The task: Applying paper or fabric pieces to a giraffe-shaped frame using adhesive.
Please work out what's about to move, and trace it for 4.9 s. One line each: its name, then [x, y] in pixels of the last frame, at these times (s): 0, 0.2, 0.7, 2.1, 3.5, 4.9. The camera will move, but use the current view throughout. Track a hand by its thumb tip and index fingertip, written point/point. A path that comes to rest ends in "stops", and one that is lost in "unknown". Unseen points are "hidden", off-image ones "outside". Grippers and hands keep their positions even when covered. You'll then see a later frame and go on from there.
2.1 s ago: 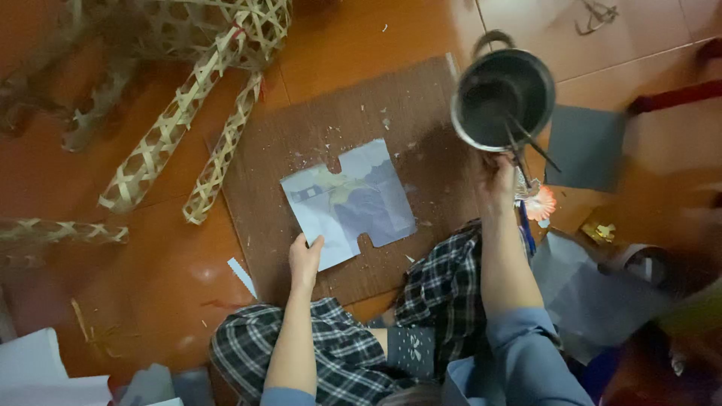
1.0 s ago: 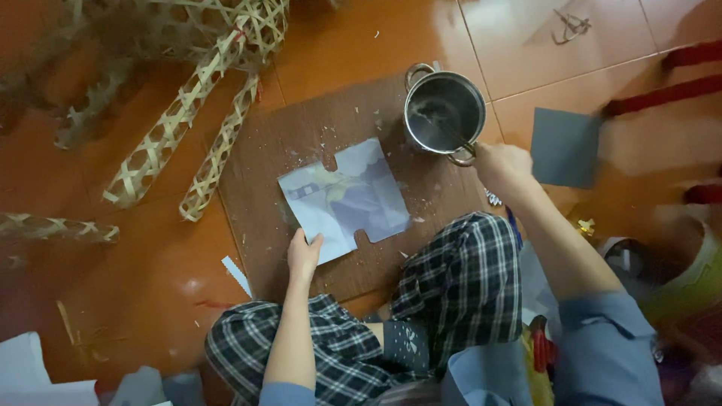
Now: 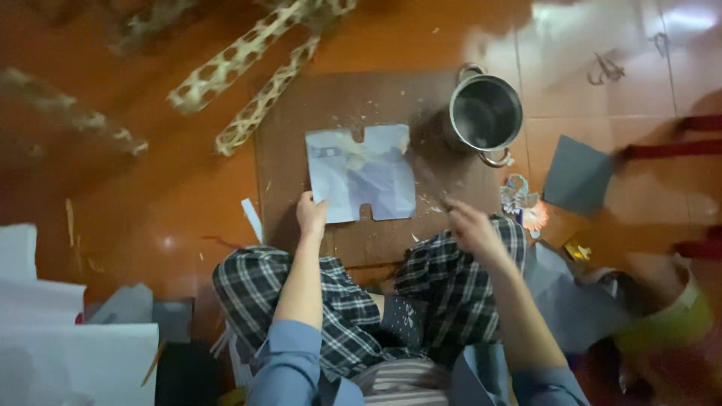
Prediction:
pair of dark chopsticks: [432, 184] [388, 182] [415, 238] [397, 223] [490, 136] [364, 143]
notched grey-blue paper sheet: [361, 174] [360, 175] [362, 174] [364, 174] [362, 176] [376, 172]
left hand: [327, 201]/[318, 195] [330, 205]/[322, 203] [331, 206]/[321, 205] [331, 205]/[319, 203] [331, 207]/[321, 206] [345, 197]/[348, 201]
right hand: [446, 215]/[441, 196] [409, 230]/[402, 195] [427, 273]/[423, 261] [415, 255]/[409, 259] [493, 160]/[491, 157] [379, 209]/[385, 169]

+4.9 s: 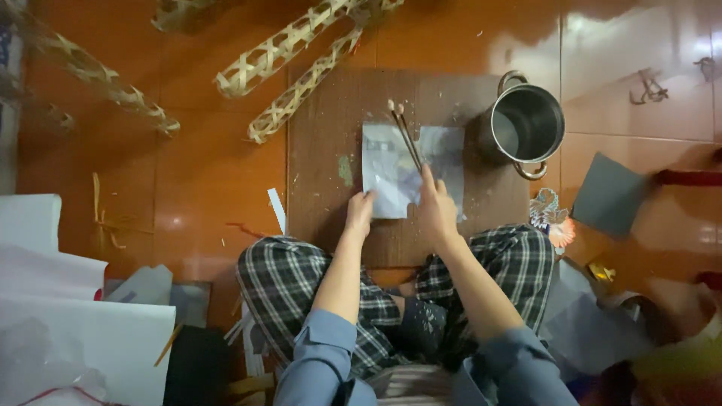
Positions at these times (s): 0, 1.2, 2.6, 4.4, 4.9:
pair of dark chopsticks: [407, 139] [424, 217] [415, 202] hidden hidden
notched grey-blue paper sheet: [408, 169] [412, 172] [410, 169] [403, 194] [412, 193]
left hand: [374, 192]/[375, 196] [376, 198]/[377, 198] [371, 195]/[373, 197] [377, 216]/[372, 229] [384, 213]/[378, 225]
right hand: [413, 207]/[425, 167] [436, 240]/[430, 223] [431, 223]/[428, 213] unknown

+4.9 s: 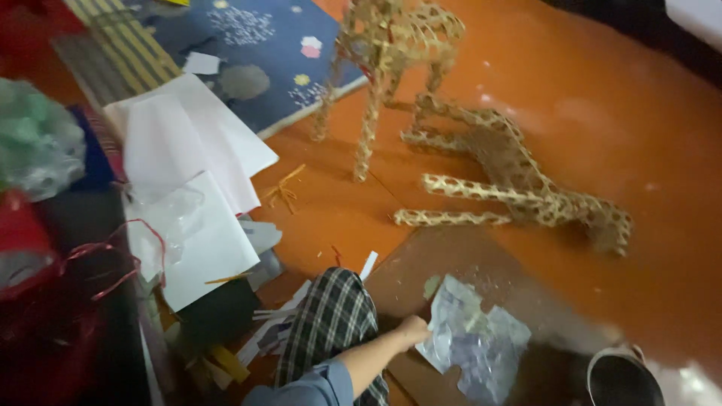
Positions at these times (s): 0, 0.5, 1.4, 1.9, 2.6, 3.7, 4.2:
notched grey-blue paper sheet: [474, 341] [484, 335] [478, 340] outside outside [536, 369] [516, 354]
woven bamboo giraffe frame: [513, 169] [513, 169] [543, 168] [487, 228] [479, 246] [446, 298] [443, 295]
left hand: [439, 335]/[427, 340] [446, 328]/[450, 330] [448, 227]/[445, 227] [396, 231]/[390, 212] [469, 272]/[462, 246] [498, 315]/[492, 300] [462, 298]/[462, 279]

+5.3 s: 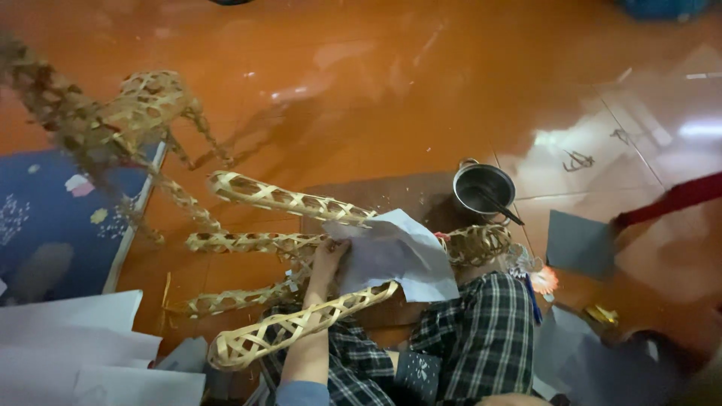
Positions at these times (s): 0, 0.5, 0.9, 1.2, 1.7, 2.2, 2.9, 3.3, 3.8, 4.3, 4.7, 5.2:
notched grey-blue paper sheet: [389, 257] [391, 261] [394, 261] [396, 262] [392, 254] [395, 246] [390, 246] [387, 257] [401, 250] [396, 246] [389, 242] [397, 219]
woven bamboo giraffe frame: [327, 257] [329, 262] [329, 260] [331, 264] [334, 255] [333, 257] [330, 252] [336, 258] [329, 258] [330, 250] [332, 246] [345, 235]
left hand: [349, 243]/[346, 241] [348, 244]/[344, 245] [348, 245]/[343, 250] [350, 245]/[344, 254] [354, 236]/[352, 237] [349, 238]/[346, 244] [350, 235]/[341, 230] [356, 231]/[349, 230] [369, 244]/[365, 224] [381, 233]/[384, 230] [376, 218]/[382, 220] [363, 227]/[369, 215]

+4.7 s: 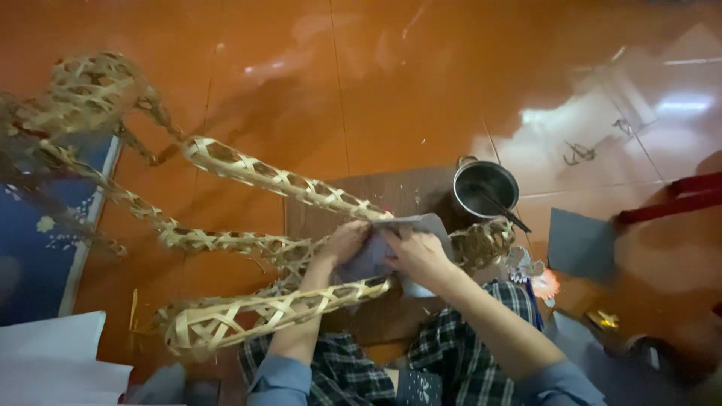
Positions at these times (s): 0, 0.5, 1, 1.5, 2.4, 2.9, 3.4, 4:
notched grey-blue paper sheet: [386, 255] [396, 232] [390, 218] [386, 216] [391, 238] [390, 265] [397, 283] [394, 284]
woven bamboo giraffe frame: [322, 262] [337, 252] [336, 261] [333, 261] [358, 255] [372, 267] [378, 280] [374, 282]
left hand: [370, 227]/[376, 225] [357, 242]/[363, 227] [373, 271]/[379, 266] [410, 292]/[399, 265] [364, 289]/[379, 287] [363, 249]/[368, 230] [357, 306]/[382, 266] [360, 267]/[377, 264]
right hand: [385, 263]/[384, 233] [394, 220]/[398, 187] [395, 210]/[398, 178] [395, 204]/[397, 176] [403, 226]/[403, 195] [410, 257]/[414, 224] [430, 255]/[453, 220] [414, 244]/[422, 253]

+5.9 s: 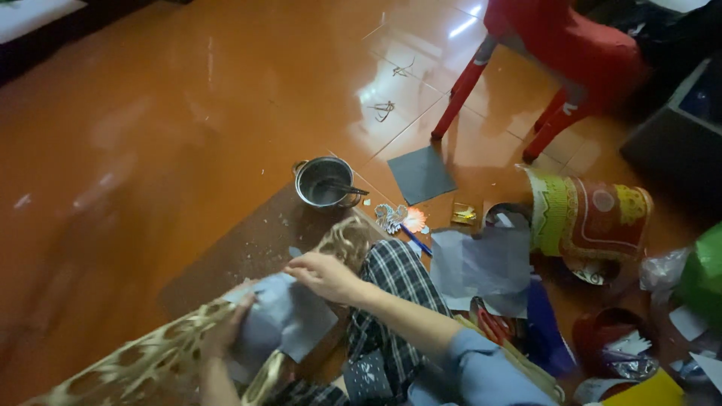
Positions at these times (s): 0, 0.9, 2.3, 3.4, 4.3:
notched grey-blue paper sheet: [280, 318] [216, 349] [224, 343] outside [89, 299]
woven bamboo giraffe frame: [259, 338] [221, 354] [238, 323] [42, 333] [107, 288]
left hand: [247, 293]/[244, 294] [132, 364]/[139, 346] [163, 361]/[174, 327] [186, 369]/[196, 345] [211, 368]/[216, 365]
right hand: [294, 271]/[288, 267] [270, 370]/[255, 346] [297, 363]/[285, 330] [302, 376]/[289, 391] [218, 308]/[221, 318]

